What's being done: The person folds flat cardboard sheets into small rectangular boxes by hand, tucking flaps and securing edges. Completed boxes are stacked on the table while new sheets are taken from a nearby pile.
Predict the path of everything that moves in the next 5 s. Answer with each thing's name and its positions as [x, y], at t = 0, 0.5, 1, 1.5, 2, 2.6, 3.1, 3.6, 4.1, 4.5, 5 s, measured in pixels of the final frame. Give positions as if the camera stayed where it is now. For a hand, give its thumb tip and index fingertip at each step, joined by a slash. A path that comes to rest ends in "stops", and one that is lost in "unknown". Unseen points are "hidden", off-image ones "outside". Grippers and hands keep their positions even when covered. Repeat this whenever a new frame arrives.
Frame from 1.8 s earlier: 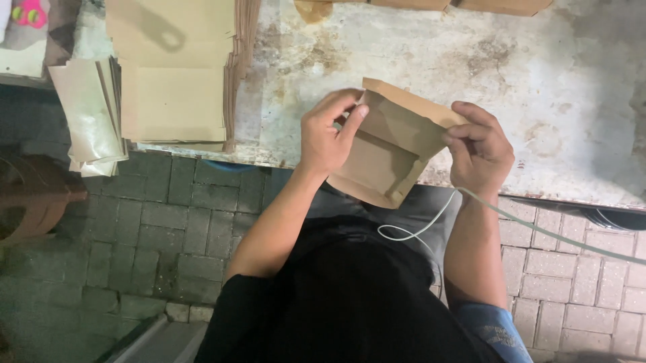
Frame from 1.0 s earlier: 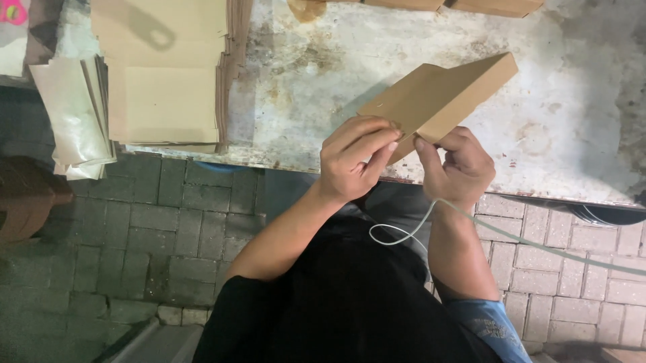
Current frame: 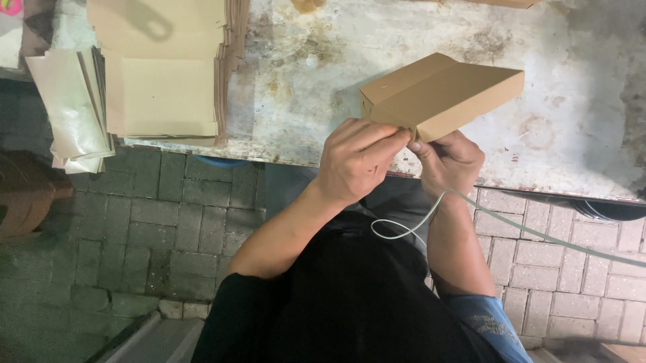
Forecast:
brown cardboard box: [441, 98] [422, 101] [424, 106] [391, 95] [392, 87] [386, 84] [385, 84] [583, 4] hidden hidden hidden
left hand: [401, 133]/[416, 136] [411, 151]/[422, 129] [399, 138]/[408, 133] [350, 110]/[340, 90] [356, 114]/[355, 98] [356, 123]/[357, 111] [362, 129]/[366, 126] [394, 179]/[398, 167] outside [271, 116]/[270, 92] [218, 96]/[204, 85]
right hand: [410, 140]/[417, 131] [417, 142]/[410, 141] [396, 130]/[392, 129] [460, 136]/[483, 124] [386, 151]/[401, 120] [372, 138]/[381, 115] [404, 121]/[416, 91] [605, 8]/[589, 12] outside outside [457, 85]/[457, 81]

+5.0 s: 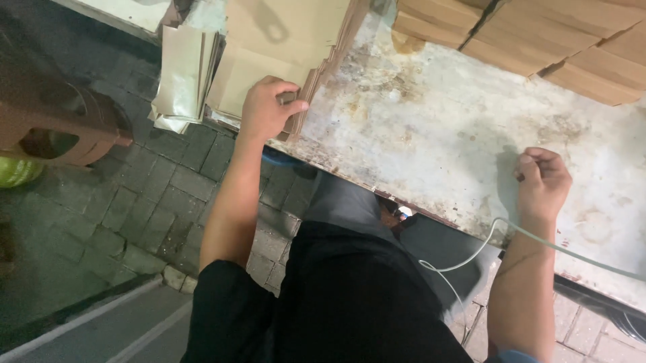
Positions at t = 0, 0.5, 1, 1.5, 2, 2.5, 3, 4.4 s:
die-cut cardboard box blank: [273, 52] [272, 48] [274, 49] [258, 20] [418, 164] [448, 165] [438, 145] [438, 121]
left hand: [308, 102]/[298, 89] [295, 99]/[284, 107] [293, 100]/[280, 109] [248, 68]/[247, 76] [344, 150]/[347, 154] [418, 130]/[434, 109] [426, 228]/[426, 227] [431, 201]/[436, 196]
right hand: [526, 156]/[528, 153] [534, 159]/[534, 155] [529, 160]/[530, 155] [528, 160]/[528, 154] [571, 166]/[539, 142] [488, 203]/[521, 176] [470, 199]/[474, 198] [440, 200]/[455, 196]

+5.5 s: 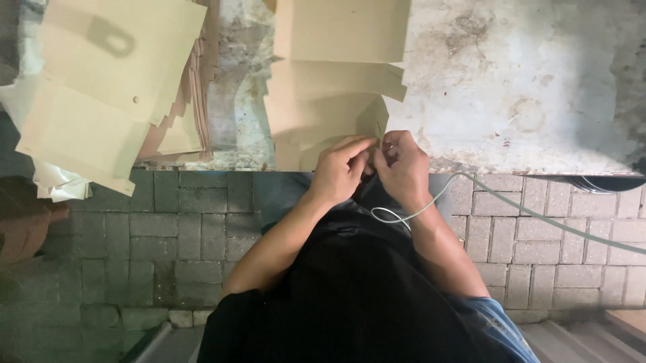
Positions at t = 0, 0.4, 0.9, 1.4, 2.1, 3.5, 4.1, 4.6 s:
die-cut cardboard box blank: [335, 76] [367, 68] [381, 66] [364, 42] [394, 79] [382, 77] [373, 77] [376, 79]
left hand: [361, 150]/[378, 138] [326, 159]/[303, 145] [339, 154]/[337, 158] [349, 161]/[342, 156] [355, 157]/[353, 154] [359, 157]/[347, 152] stops
right hand: [376, 149]/[387, 142] [424, 136]/[434, 132] [358, 178]/[361, 174] [368, 162]/[370, 154] [370, 160]/[371, 152] [361, 158]/[362, 150] stops

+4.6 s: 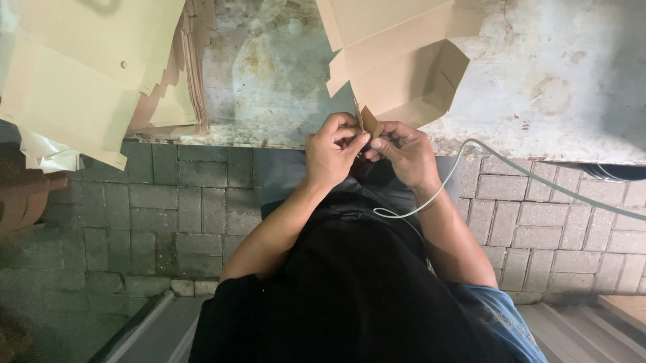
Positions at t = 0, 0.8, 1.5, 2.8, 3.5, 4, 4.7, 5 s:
die-cut cardboard box blank: [396, 50] [404, 50] [410, 47] [361, 41] [364, 29] [365, 66] stops
left hand: [370, 136]/[358, 127] [369, 138]/[361, 126] [376, 136]/[351, 101] [345, 84]/[324, 49] [391, 46]/[395, 50] [397, 89]/[400, 89] [398, 94]/[400, 84] [402, 96]/[403, 83]
right hand: [373, 140]/[371, 131] [376, 138]/[372, 132] [381, 137]/[374, 120] [409, 105]/[421, 61] [412, 96]/[415, 82] [415, 93]/[415, 103] [413, 91]/[413, 101] [412, 91]/[410, 104]

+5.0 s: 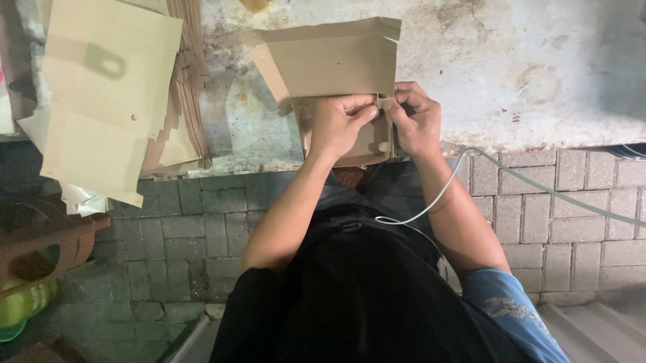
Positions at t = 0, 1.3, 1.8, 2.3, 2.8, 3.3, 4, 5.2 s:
die-cut cardboard box blank: [337, 86] [340, 78] [338, 72] [343, 68] [341, 70] [359, 62] [418, 102] [438, 132]
left hand: [377, 108]/[378, 95] [377, 108]/[376, 93] [373, 101]/[377, 100] [370, 99]/[376, 101] [370, 123]/[372, 125] [313, 123]/[308, 125] [343, 154]/[355, 157] [367, 128]/[367, 129]
right hand: [387, 101]/[389, 113] [386, 100]/[389, 110] [382, 102]/[387, 102] [383, 99]/[381, 104] [384, 96]/[387, 90] [329, 126]/[342, 109] [382, 104]/[392, 94] [392, 128]/[387, 131]

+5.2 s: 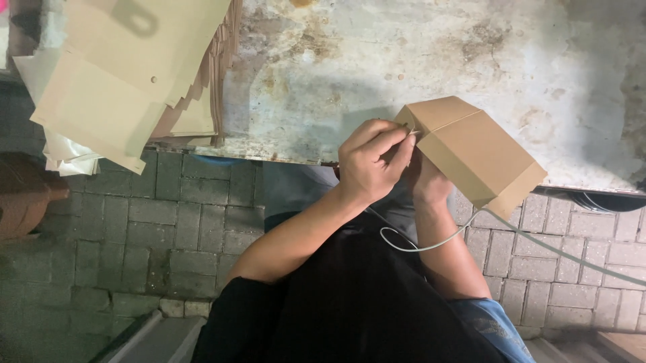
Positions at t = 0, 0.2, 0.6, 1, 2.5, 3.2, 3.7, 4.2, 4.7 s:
die-cut cardboard box blank: [469, 149] [465, 149] [469, 152] [450, 146] [377, 114] [381, 107] [352, 114] [356, 107] [357, 109]
left hand: [412, 133]/[411, 134] [411, 133]/[408, 134] [408, 132]/[406, 143] [396, 151]/[387, 145] [333, 100]/[336, 121] [417, 154]/[393, 155] [396, 146]/[395, 150] [394, 137]/[393, 138] [400, 143]/[403, 144]
right hand: [419, 141]/[415, 143] [419, 140]/[415, 140] [419, 144]/[418, 144] [428, 149]/[428, 148] [427, 98]/[419, 88] [423, 120]/[431, 102] [395, 155]/[411, 144] [416, 148]/[412, 145] [409, 147]/[412, 145]

